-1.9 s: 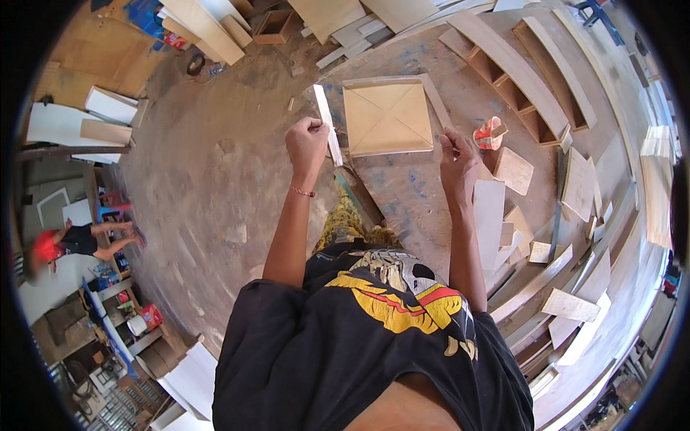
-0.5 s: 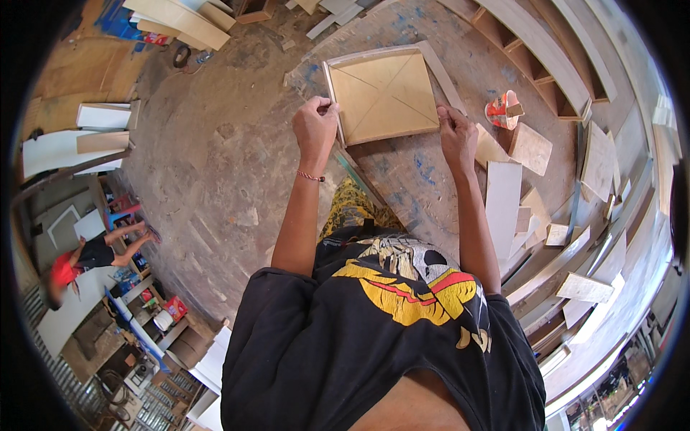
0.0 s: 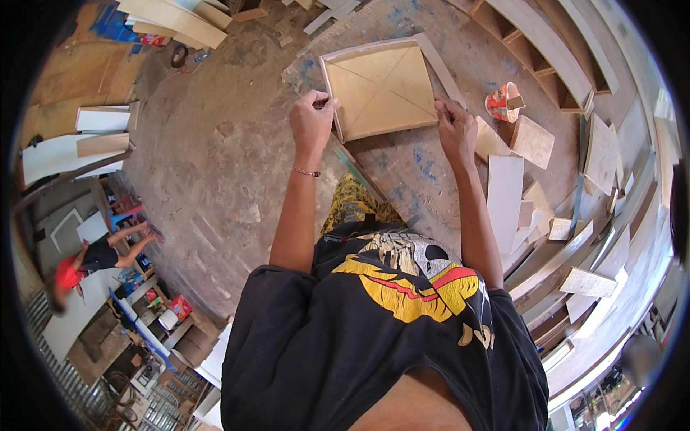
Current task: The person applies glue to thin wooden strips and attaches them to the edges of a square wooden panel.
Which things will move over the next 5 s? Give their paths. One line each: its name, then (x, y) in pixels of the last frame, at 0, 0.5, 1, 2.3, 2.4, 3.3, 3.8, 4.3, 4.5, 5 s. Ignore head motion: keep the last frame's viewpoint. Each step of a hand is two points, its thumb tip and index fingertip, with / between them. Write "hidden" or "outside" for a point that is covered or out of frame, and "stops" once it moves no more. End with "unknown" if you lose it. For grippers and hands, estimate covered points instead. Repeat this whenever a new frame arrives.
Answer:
thin wooden strip: (331, 99) (330, 99) (324, 102) (432, 137) (430, 139) (413, 169) (410, 169) (415, 178) (420, 179) (405, 92)
glue spreader stick: (513, 103) (513, 103) (513, 103) (536, 113) (540, 114) (511, 135) (512, 150) (517, 150) (525, 145) (527, 135)
left hand: (333, 99)/(328, 98) (328, 95)/(327, 94) (316, 99)/(317, 96) (433, 134)/(434, 127) (431, 137)/(435, 127) (411, 169)/(420, 153) (408, 168)/(418, 154) (411, 183)/(423, 165) (416, 184)/(425, 169) (398, 87)/(402, 83)
right hand: (439, 105)/(438, 96) (436, 102)/(435, 90) (443, 103)/(444, 95) (553, 122)/(546, 113) (568, 136)/(561, 129) (549, 132)/(543, 134) (551, 142)/(542, 142) (551, 143)/(544, 148) (561, 145)/(553, 147) (542, 155)/(545, 141)

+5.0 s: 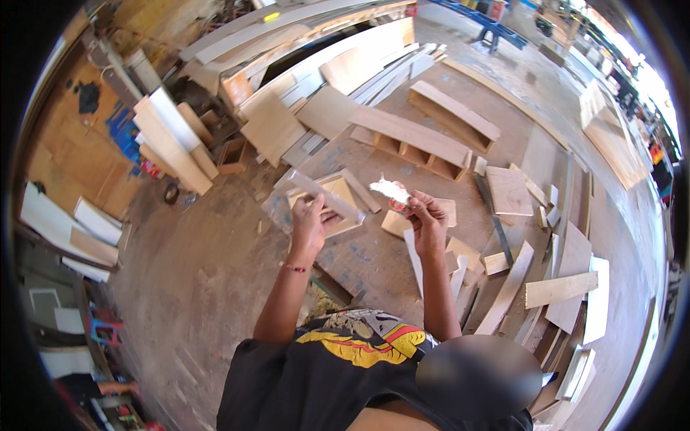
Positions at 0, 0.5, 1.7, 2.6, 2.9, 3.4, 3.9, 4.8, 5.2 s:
thin wooden strip: (326, 197) (314, 190) (309, 183) (313, 182) (313, 184) (316, 187) (318, 188) (310, 185) (309, 185)
glue spreader stick: (398, 194) (377, 202) (376, 202) (384, 195) (383, 193) (381, 196) (379, 197) (381, 195) (376, 200)
left hand: (321, 194)/(324, 193) (309, 187)/(317, 186) (304, 182)/(311, 182) (308, 183)/(308, 182) (309, 184)/(311, 183) (311, 187)/(313, 186) (313, 187)/(316, 186) (306, 185)/(309, 184) (302, 185)/(311, 184)
right hand: (414, 201)/(414, 193) (393, 206)/(392, 203) (394, 205)/(393, 201) (402, 200)/(401, 197) (402, 202)/(400, 196) (398, 202)/(397, 200) stops

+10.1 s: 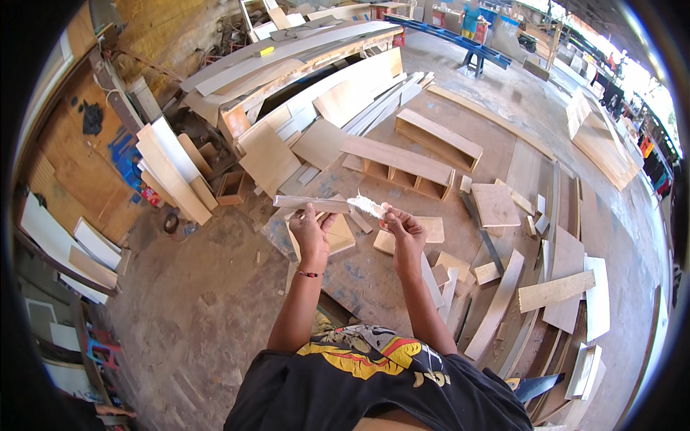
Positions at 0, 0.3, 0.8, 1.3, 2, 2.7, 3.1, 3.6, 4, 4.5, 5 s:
glue spreader stick: (374, 209) (371, 218) (371, 220) (374, 215) (391, 205) (383, 209) (388, 206) (384, 209) (383, 211) (378, 215) (370, 220)
right hand: (390, 215)/(388, 213) (387, 221)/(386, 219) (386, 223)/(385, 221) (391, 219)/(389, 218) (410, 212)/(409, 209) (402, 214)/(400, 210) (407, 211)/(406, 208) (403, 215)/(402, 213) (399, 217)/(397, 215) (395, 219)/(392, 217) (386, 221)/(385, 219)

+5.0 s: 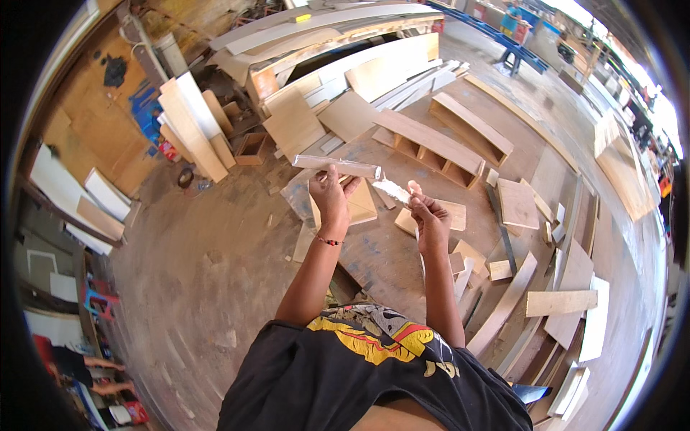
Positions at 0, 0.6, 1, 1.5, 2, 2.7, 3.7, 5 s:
thin wooden strip: (337, 167) (226, 215) (161, 259) (174, 251) (241, 202) (307, 161) (340, 154) (320, 158)
glue spreader stick: (399, 194) (303, 202) (219, 244) (226, 258) (295, 223) (377, 177) (386, 182) (371, 182)
left hand: (331, 165)/(332, 167) (224, 215)/(227, 218) (158, 260)/(162, 260) (170, 253)/(174, 251) (237, 203)/(244, 201) (301, 160)/(301, 162) (334, 153)/(341, 154) (317, 159)/(321, 160)
right hand: (415, 198)/(414, 196) (321, 204)/(321, 198) (234, 239)/(235, 234) (241, 255)/(242, 253) (313, 229)/(316, 223) (398, 182)/(397, 181) (404, 187)/(404, 186) (391, 186)/(390, 185)

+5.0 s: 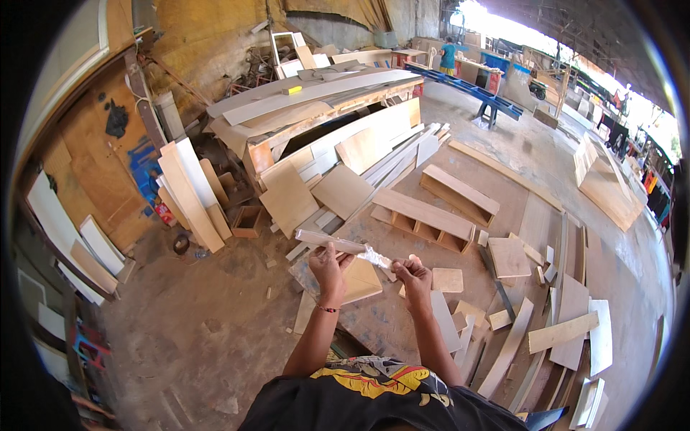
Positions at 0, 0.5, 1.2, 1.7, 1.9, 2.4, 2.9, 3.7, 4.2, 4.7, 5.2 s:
thin wooden strip: (332, 241) (326, 243) (331, 243) (329, 246) (344, 253) (359, 250) (356, 250) (358, 241) (351, 243) (332, 234) (332, 234)
glue spreader stick: (379, 261) (377, 265) (392, 255) (387, 254) (381, 254) (390, 241) (384, 245) (397, 243) (389, 245) (399, 247) (400, 246)
left hand: (330, 243)/(332, 242) (322, 244)/(323, 243) (328, 243)/(332, 244) (323, 245)/(330, 244) (336, 251)/(346, 249) (351, 249)/(359, 247) (350, 249)/(359, 247) (351, 238)/(361, 239) (349, 240)/(358, 239) (328, 233)/(328, 234) (329, 233)/(326, 233)
right hand: (398, 263)/(396, 262) (395, 265)/(394, 264) (408, 260)/(406, 258) (403, 261)/(400, 259) (395, 263)/(393, 256) (398, 256)/(402, 249) (394, 261)/(396, 256) (412, 255)/(409, 253) (403, 257)/(403, 257) (416, 257)/(413, 255) (414, 260)/(412, 257)

